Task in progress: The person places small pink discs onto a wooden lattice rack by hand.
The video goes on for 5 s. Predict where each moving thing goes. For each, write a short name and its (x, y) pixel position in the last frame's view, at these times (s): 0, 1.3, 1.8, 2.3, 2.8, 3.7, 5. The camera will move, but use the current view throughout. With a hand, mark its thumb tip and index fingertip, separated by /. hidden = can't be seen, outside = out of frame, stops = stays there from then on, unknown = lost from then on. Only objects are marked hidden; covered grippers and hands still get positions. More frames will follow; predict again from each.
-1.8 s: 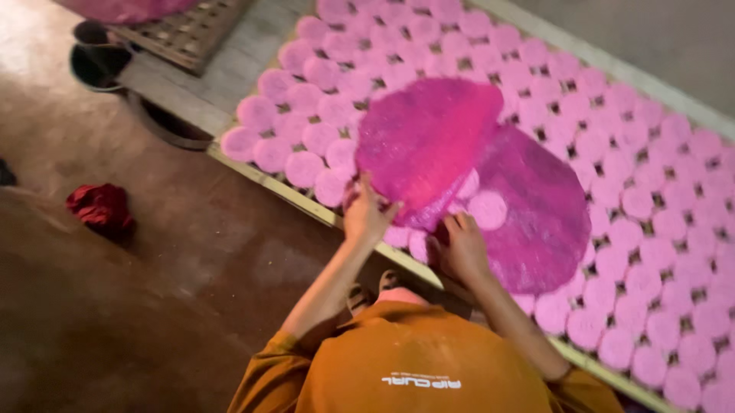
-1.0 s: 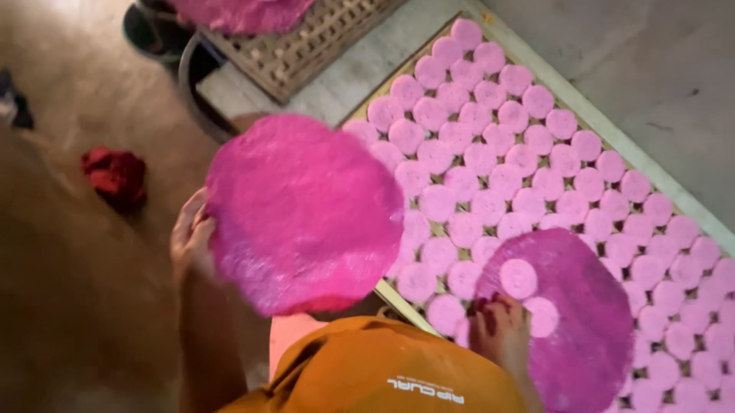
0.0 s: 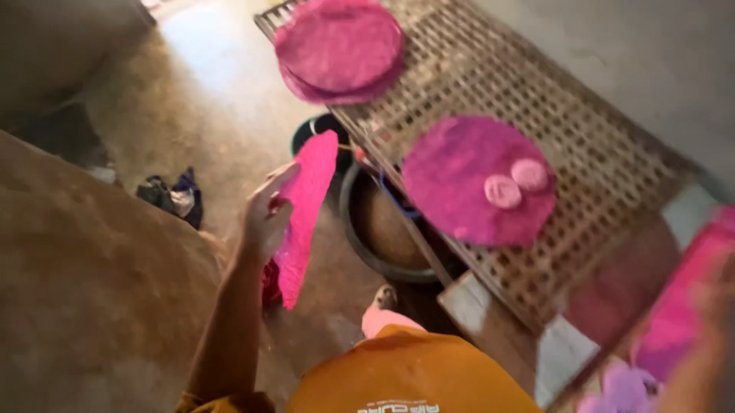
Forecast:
round magenta plastic sheet: (305, 216) (296, 25) (309, 1) stops
round magenta plastic sheet with faint print: (691, 293) (466, 126) (470, 127) (479, 135) (478, 136) (469, 102) (459, 88)
small pink disc: hidden (456, 134) (459, 140) (614, 139) (612, 118) stops
small pink disc: hidden (431, 139) (431, 139) (431, 139) (431, 139) (588, 156) (594, 134)
small pink disc: hidden (436, 174) (436, 174) (436, 174) (436, 174) (436, 174) (573, 143)
left hand: (286, 196)/(295, 160) (245, 17)/(239, 13) (404, 123)/(416, 110) (420, 121)/(420, 107) (420, 116)/(424, 115) (409, 100)/(408, 94) (403, 98)/(404, 97)
right hand: (658, 184)/(665, 180) (458, 144)/(467, 138) (453, 145)/(462, 143) (619, 133)/(624, 134) (613, 114)/(644, 107) (599, 146)/(611, 140) (547, 132)/(565, 121)

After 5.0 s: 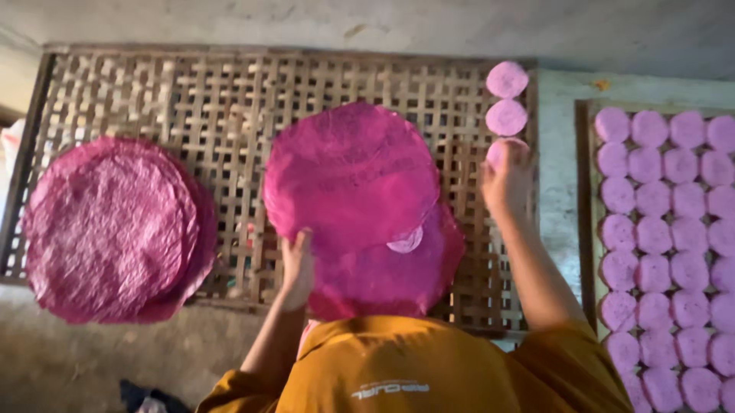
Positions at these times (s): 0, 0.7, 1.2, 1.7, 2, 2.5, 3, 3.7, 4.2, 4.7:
round magenta plastic sheet with faint print: (351, 180) (292, 206) (292, 210) (289, 214) (287, 211) (295, 206) (293, 206) (395, 227) (419, 214) (293, 211)
round magenta plastic sheet: (381, 266) (381, 266) (381, 266) (381, 266) (381, 266) (381, 266) (381, 266) (411, 233) (422, 218) (302, 209)
small pink disc: (404, 239) (419, 208) (497, 189) (479, 187) stops
small pink disc: hidden (399, 186) (399, 186) (391, 189) (389, 184) (503, 200) (485, 228) stops
left hand: (306, 231)/(304, 226) (266, 259)/(281, 244) (268, 262)/(282, 247) (270, 263)/(286, 250) (270, 258)/(288, 247) (277, 255)/(288, 249) (280, 255)/(294, 249) (330, 294)/(334, 291) (220, 321)/(231, 314) (128, 291)/(133, 289)
right hand: (477, 167)/(488, 148) (437, 207)/(435, 200) (505, 191)/(522, 170) (387, 216)/(390, 204) (394, 188)/(396, 182) (511, 198)/(519, 192) (432, 209)/(450, 199) (457, 254)/(484, 246) (453, 238)/(468, 229) unknown

